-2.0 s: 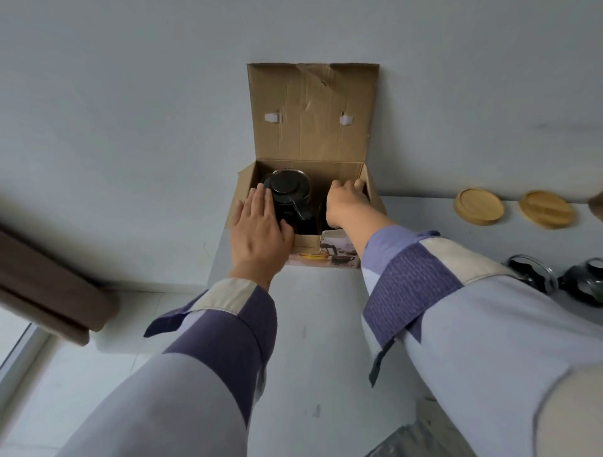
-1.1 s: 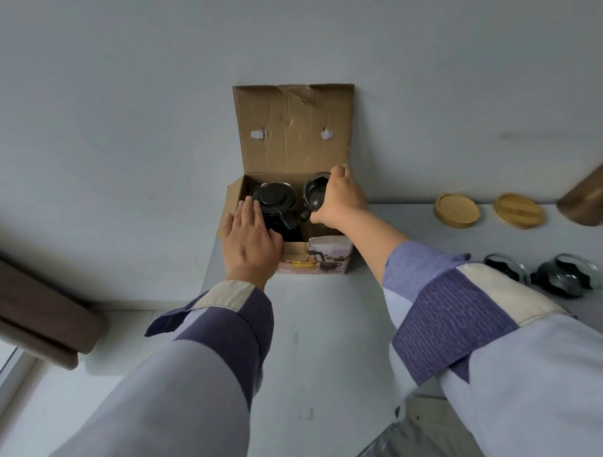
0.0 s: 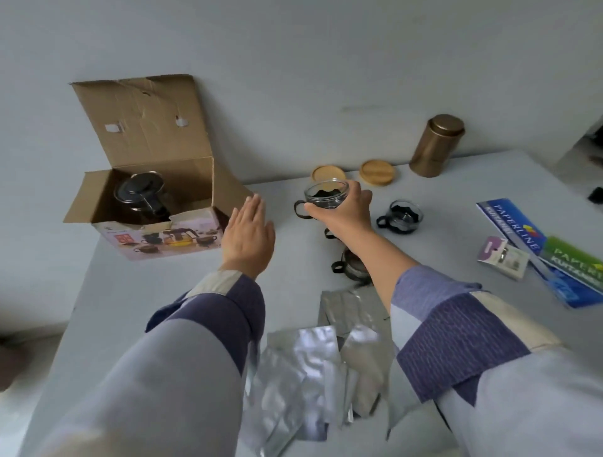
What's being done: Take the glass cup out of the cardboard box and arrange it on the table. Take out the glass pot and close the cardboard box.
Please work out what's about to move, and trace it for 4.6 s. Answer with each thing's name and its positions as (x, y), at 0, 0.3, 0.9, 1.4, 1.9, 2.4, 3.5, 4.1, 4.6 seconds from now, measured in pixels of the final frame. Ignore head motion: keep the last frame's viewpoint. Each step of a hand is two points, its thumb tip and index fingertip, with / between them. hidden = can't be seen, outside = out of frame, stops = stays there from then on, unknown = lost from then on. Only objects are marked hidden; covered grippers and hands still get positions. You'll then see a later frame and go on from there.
glass teapot with black lid and handle: (144, 195) (144, 195) (144, 195) (144, 195) (144, 195) (148, 197) (220, 146) (277, 204) (277, 207)
glass cup with black handle: (326, 198) (394, 221) (419, 255) stops
left hand: (269, 217)/(260, 193) (320, 266)/(310, 245) (323, 280)/(313, 256) (324, 280)/(314, 254) (217, 221)/(221, 192) (121, 212)/(103, 190) (129, 215)/(112, 200) (129, 214)/(113, 202) (129, 214)/(114, 204)
right hand: (305, 202)/(338, 183) (376, 228)/(405, 208) (400, 261)/(430, 243) (411, 266)/(446, 224) (297, 226)/(299, 200) (155, 206)/(169, 214) (234, 149)/(245, 155) (290, 213)/(300, 218) (277, 213)/(312, 209)

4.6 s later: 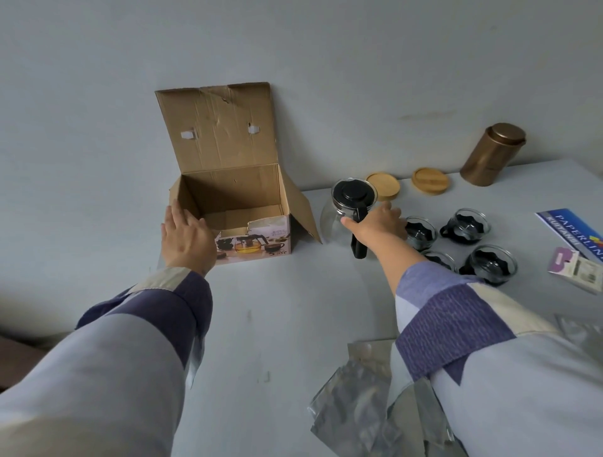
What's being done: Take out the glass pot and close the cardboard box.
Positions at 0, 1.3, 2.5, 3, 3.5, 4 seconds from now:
red cardboard box: (236, 215) (214, 213) (225, 213) (217, 213) stops
left hand: (200, 218)/(182, 208) (158, 225)/(145, 228) (181, 213)/(166, 192) (179, 221)/(151, 199) (173, 222)/(170, 202) (173, 219)/(172, 201)
right hand: (345, 219)/(378, 215) (231, 227)/(225, 216) (260, 135)/(262, 125) (260, 211)/(256, 178) (269, 199)/(259, 191) (268, 200)/(258, 190)

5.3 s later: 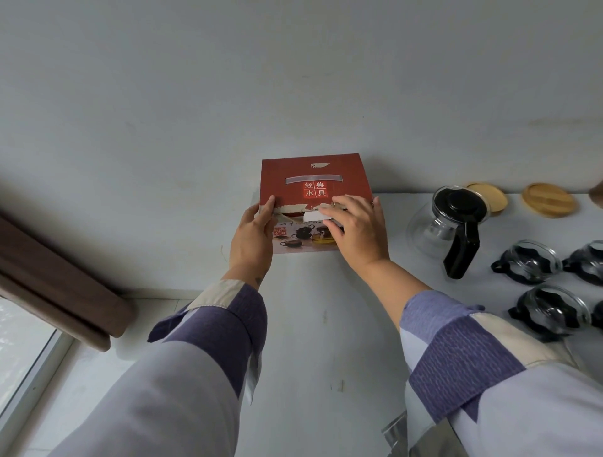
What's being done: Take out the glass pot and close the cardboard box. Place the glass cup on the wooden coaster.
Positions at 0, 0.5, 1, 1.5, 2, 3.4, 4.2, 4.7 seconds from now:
red cardboard box: (314, 203) (312, 203) (311, 200) (309, 194) (301, 190) stops
round wooden coaster: (488, 197) (488, 197) (488, 197) (488, 197) (488, 197) (482, 195) (506, 230) (514, 233)
left hand: (271, 217)/(272, 195) (271, 220)/(269, 195) (266, 211)/(263, 187) (261, 205)/(262, 178) (356, 207)/(361, 183) (466, 289)/(465, 264) stops
right hand: (328, 224)/(325, 211) (325, 213)/(333, 210) (354, 207)/(362, 181) (356, 200)/(355, 178) (447, 202)/(427, 187) (468, 207)/(484, 188) (514, 250)/(502, 215) (533, 239)/(512, 202)

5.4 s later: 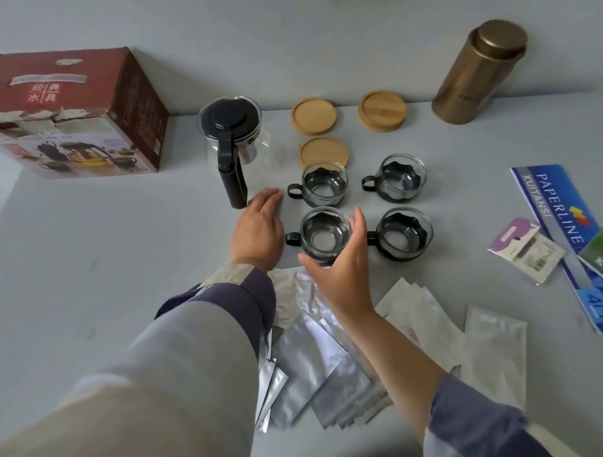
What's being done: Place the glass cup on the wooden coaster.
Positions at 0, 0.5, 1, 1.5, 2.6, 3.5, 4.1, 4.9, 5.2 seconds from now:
glass cup with black handle: (325, 234) (329, 232) (329, 219) (324, 98) (320, 105) stops
glass cup with black handle: (324, 184) (324, 184) (324, 184) (324, 184) (329, 182) (328, 139) (326, 146) stops
left hand: (272, 216)/(278, 192) (274, 218)/(281, 191) (277, 216)/(282, 191) (277, 216)/(283, 192) (278, 217)/(282, 194) (276, 217)/(281, 194) (277, 216)/(282, 193) (285, 206)/(285, 190) (353, 213)/(351, 193)
right hand: (300, 254)/(355, 211) (308, 250)/(347, 219) (305, 239)/(347, 204) (303, 113)/(339, 89) (303, 193)/(353, 153) (309, 152)/(346, 129) (304, 165)/(361, 130) (373, 122)/(389, 99) (410, 139)/(424, 120)

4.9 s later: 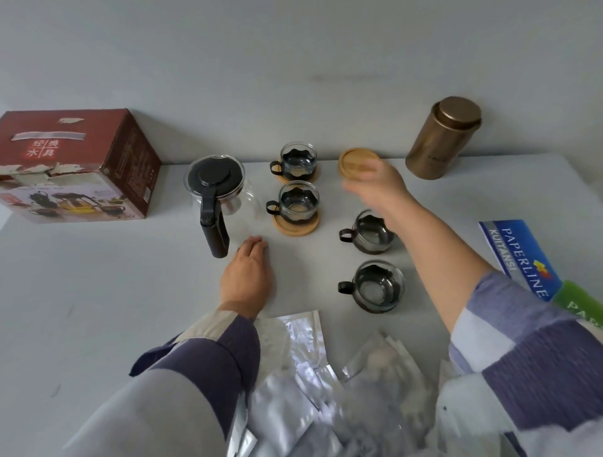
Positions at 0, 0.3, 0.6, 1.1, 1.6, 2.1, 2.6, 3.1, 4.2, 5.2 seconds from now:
glass cup with black handle: (377, 286) (377, 286) (377, 286) (377, 286) (377, 286) (377, 286) (377, 286) (381, 282) (360, 158) (361, 160)
round striped wooden coaster: (358, 162) (358, 162) (358, 162) (365, 158) (374, 200) stops
left hand: (261, 255)/(263, 239) (325, 264)/(325, 243) (327, 260)/(325, 240) (327, 259)/(325, 239) (328, 259)/(325, 240) (325, 261)/(324, 239) stops
right hand: (342, 182)/(358, 161) (380, 194)/(393, 176) (359, 185)/(385, 168) (350, 171)/(379, 153) (372, 224)/(384, 183) (382, 226)/(393, 184) (377, 318)/(384, 266) (367, 308)/(385, 266) (347, 174)/(368, 151) (354, 256)/(384, 232)

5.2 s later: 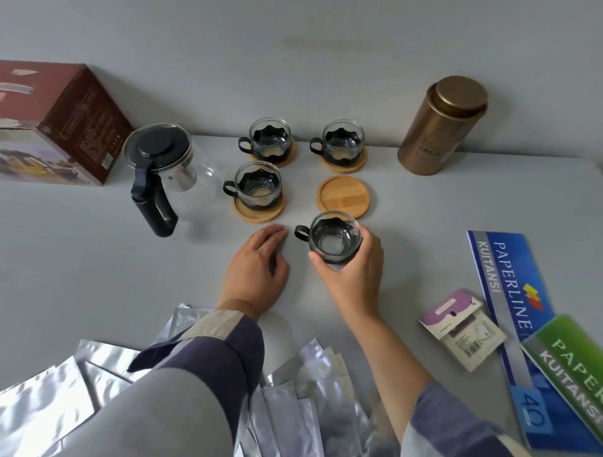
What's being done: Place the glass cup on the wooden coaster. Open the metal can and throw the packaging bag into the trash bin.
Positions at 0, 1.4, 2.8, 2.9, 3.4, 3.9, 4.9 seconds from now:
glass cup with black handle: (334, 237) (338, 203) (333, 189) (333, 189) (333, 189) hidden hidden
round bronze metal can lid: (461, 93) (461, 93) (467, 94) (460, 94) (449, 99) (487, 89) (425, 213)
left hand: (278, 255)/(283, 231) (280, 254)/(285, 230) (434, 151)/(404, 117) (452, 148)/(416, 113) (474, 141)/(440, 109) (462, 144)/(437, 107) (471, 151)/(423, 104)
right hand: (310, 253)/(352, 229) (315, 224)/(370, 190) (478, 89)/(471, 69) (466, 85)/(463, 64) (443, 99)/(438, 81) (485, 62)/(473, 49) (414, 225)/(429, 202)

